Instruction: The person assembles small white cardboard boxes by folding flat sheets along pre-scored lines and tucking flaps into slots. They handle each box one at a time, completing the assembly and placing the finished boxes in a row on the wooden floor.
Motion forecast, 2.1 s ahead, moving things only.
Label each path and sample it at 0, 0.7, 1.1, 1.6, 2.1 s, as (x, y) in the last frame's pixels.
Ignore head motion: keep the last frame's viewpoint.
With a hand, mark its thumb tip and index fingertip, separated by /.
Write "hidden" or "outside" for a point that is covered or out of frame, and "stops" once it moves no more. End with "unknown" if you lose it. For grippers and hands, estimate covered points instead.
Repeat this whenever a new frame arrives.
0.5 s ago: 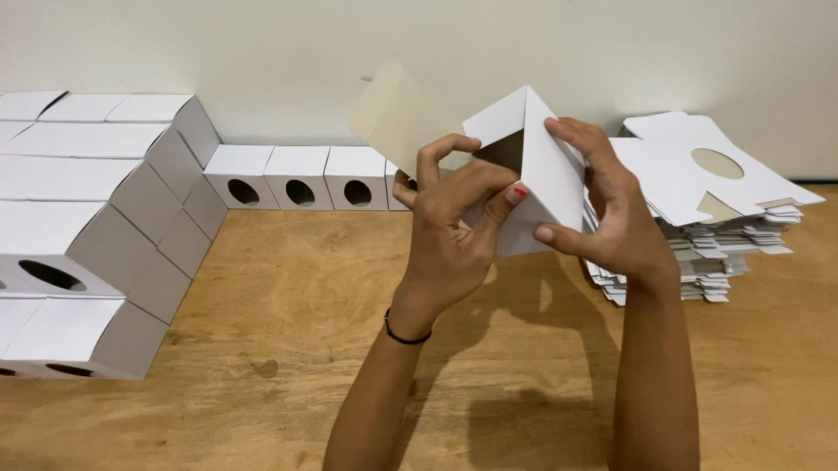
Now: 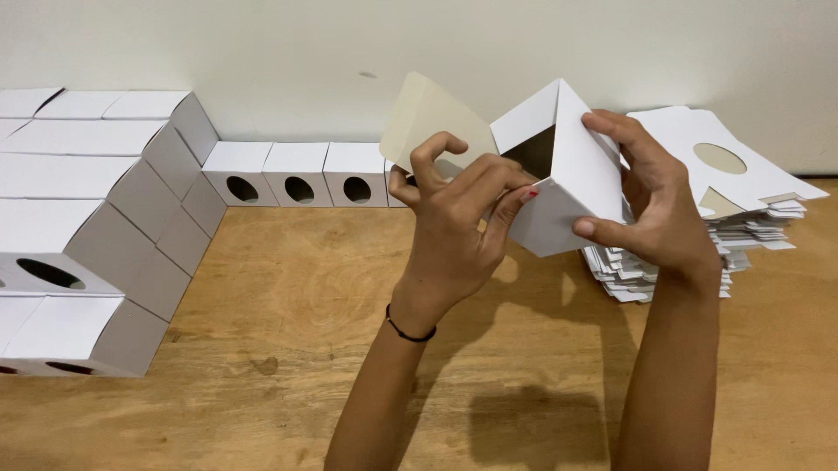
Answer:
white cardboard box: (557, 167) (583, 163) (558, 160) (515, 134) (561, 131)
left hand: (527, 188)/(529, 203) (523, 193)/(496, 215) (519, 223)/(403, 97) (558, 206)/(436, 128) (527, 185)/(535, 151)
right hand: (578, 231)/(587, 129) (623, 216)/(626, 120) (609, 215)/(643, 84) (549, 223)/(589, 97) (596, 179)/(632, 106)

